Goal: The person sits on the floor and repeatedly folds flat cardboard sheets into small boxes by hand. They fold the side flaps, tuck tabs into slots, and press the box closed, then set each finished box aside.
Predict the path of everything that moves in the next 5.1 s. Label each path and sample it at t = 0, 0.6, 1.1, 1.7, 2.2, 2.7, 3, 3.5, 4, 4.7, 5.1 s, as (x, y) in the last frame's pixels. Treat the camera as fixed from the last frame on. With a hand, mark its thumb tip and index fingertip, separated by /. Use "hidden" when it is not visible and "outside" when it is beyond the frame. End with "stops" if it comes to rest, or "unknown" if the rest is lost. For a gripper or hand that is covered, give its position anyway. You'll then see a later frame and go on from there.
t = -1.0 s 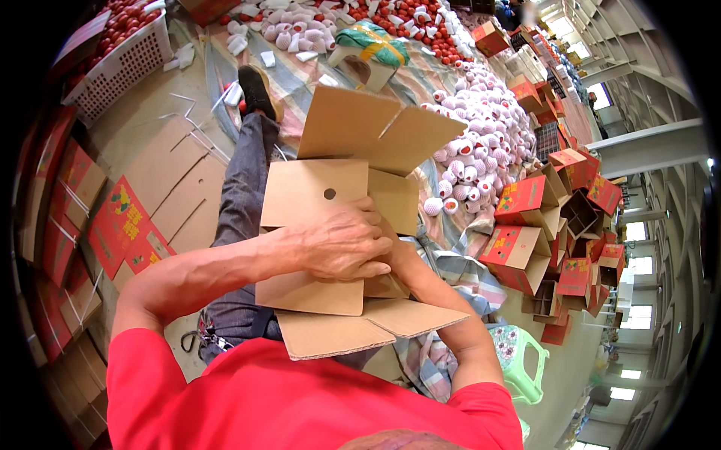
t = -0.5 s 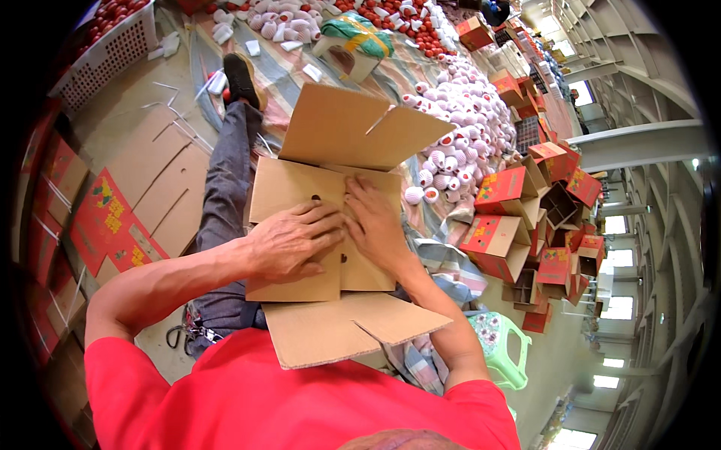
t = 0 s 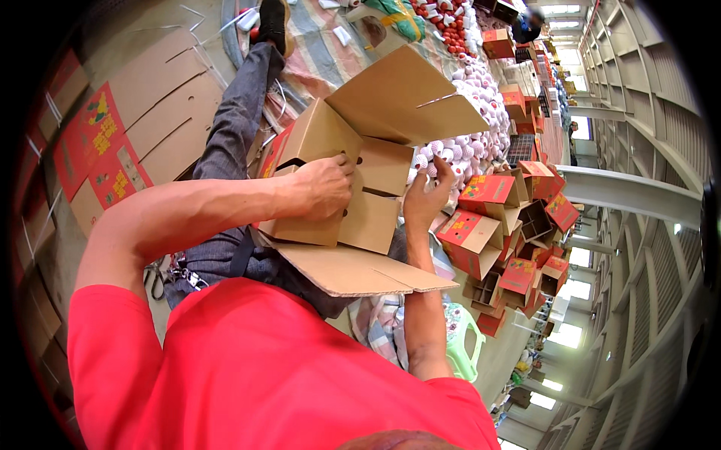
red and brown cardboard box: (344, 189) (332, 195) (334, 191) (324, 194) (319, 202) (319, 205) (326, 219) (327, 216) (336, 213) (367, 212) (350, 214)
left hand: (333, 206)/(330, 193) (336, 148)/(340, 105) (317, 173)/(334, 126) (343, 178)/(347, 148) (320, 204)/(333, 174) (299, 202)/(305, 143) (310, 210)/(326, 155) (311, 207)/(325, 156) (286, 277)/(311, 237) (319, 198)/(322, 192) (306, 200)/(343, 179)
right hand: (416, 171)/(420, 162) (374, 184)/(375, 170) (366, 197)/(385, 170) (345, 193)/(357, 168) (338, 199)/(346, 181) (341, 203)/(362, 190) (345, 225)/(364, 214) stops

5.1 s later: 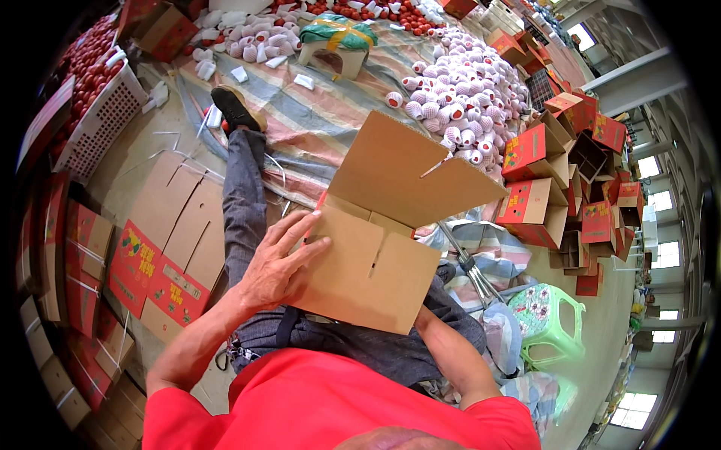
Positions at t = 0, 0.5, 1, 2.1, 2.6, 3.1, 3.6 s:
red and brown cardboard box: (370, 253) (371, 248) (370, 246) (357, 260) (350, 264) (350, 261) (349, 258)
left hand: (306, 264)/(325, 233) (347, 308)/(365, 261) (374, 282)/(392, 235) (336, 334)/(359, 273) (328, 336)/(354, 282) (329, 324)/(355, 276) (331, 321)/(324, 278)
right hand: (381, 260)/(394, 241) (385, 260)/(395, 244) (386, 260)/(394, 244) (396, 253)/(396, 239) stops

